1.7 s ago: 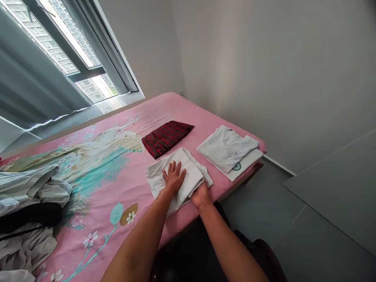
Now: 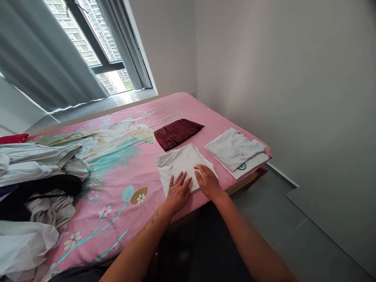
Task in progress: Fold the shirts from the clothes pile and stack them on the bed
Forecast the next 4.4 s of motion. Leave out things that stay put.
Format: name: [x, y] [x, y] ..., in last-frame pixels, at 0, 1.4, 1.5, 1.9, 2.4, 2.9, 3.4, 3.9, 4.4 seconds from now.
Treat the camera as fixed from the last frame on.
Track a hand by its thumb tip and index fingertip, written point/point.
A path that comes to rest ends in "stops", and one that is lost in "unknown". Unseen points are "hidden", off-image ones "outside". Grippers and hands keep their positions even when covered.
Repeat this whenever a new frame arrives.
white T-shirt with black lettering: [185, 168] [182, 174] [182, 174] [183, 173] [182, 174] [182, 174] [182, 177] [151, 169] [137, 188]
left hand: [189, 190]/[193, 180] [151, 167]/[153, 158] [153, 165]/[157, 156] [158, 164]/[160, 161] [157, 184]/[157, 177] [174, 209]/[173, 193] [169, 198]/[166, 195] [125, 180]/[132, 179] [119, 222]/[128, 209]
right hand: [198, 173]/[195, 169] [173, 200]/[168, 188] [174, 200]/[168, 188] [174, 199]/[168, 187] [174, 199]/[168, 188] [156, 182]/[154, 175] [163, 166]/[158, 163] [148, 144]/[148, 140] [168, 180]/[164, 181]

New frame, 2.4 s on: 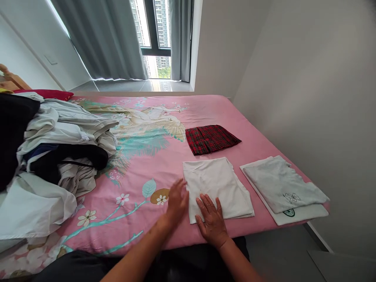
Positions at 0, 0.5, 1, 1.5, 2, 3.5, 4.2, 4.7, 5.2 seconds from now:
white T-shirt with black lettering: [216, 189] [216, 189] [212, 191] [191, 176] [165, 187] [169, 212] [168, 211] [167, 207] [174, 216]
left hand: [186, 190]/[187, 182] [199, 228]/[202, 209] [195, 213]/[189, 205] [168, 183]/[170, 180] [138, 218]/[149, 207] [149, 214]/[147, 209] [150, 207]/[149, 200] [145, 210]/[140, 204] [192, 239]/[185, 223]
right hand: [200, 215]/[197, 200] [183, 187]/[181, 177] [191, 169]/[185, 164] [194, 145]/[193, 140] [199, 191]/[193, 189] [196, 201]/[200, 195] [193, 195]/[192, 189] [294, 217]/[299, 216] unknown

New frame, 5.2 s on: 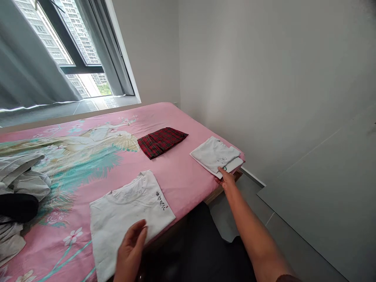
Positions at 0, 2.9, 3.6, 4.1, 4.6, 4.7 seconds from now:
white T-shirt with black lettering: [129, 219] [136, 231] [135, 232] [133, 232] hidden hidden
left hand: [148, 228]/[144, 221] outside/[115, 266] [107, 281]/[104, 278] outside [109, 238]/[109, 237] [109, 236]/[109, 234]

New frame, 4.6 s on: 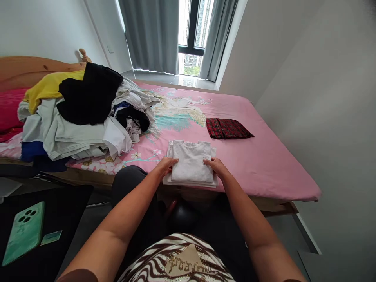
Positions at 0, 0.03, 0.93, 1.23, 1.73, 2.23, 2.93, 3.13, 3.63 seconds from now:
left hand: [181, 158]/[179, 159] [182, 157]/[179, 158] [168, 185]/[169, 179] [167, 183]/[171, 179] [166, 182]/[170, 182] [179, 190]/[180, 189] [197, 185]/[198, 168] [197, 181]/[199, 167] [189, 187]/[187, 187]
right hand: [204, 160]/[205, 160] [204, 160]/[204, 160] [217, 183]/[218, 178] [216, 187]/[212, 180] [218, 187]/[212, 183] [220, 183]/[220, 179] [210, 157]/[211, 160] [211, 157]/[212, 159] [200, 172]/[195, 167]

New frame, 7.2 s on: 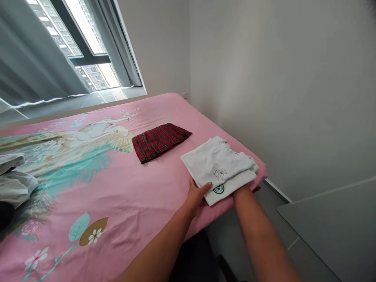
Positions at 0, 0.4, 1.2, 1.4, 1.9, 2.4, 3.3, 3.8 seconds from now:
left hand: [211, 183]/[198, 174] [201, 212]/[200, 201] [149, 214]/[150, 206] [149, 214]/[149, 206] [148, 214]/[148, 207] [148, 214]/[149, 206] [149, 213]/[149, 206] [150, 211]/[150, 204]

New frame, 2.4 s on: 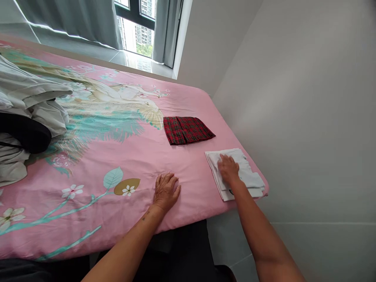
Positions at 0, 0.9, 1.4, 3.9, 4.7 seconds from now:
right hand: [220, 161]/[220, 155] [220, 161]/[223, 156] [246, 200]/[245, 201] [162, 196]/[164, 189] [166, 195]/[167, 188]

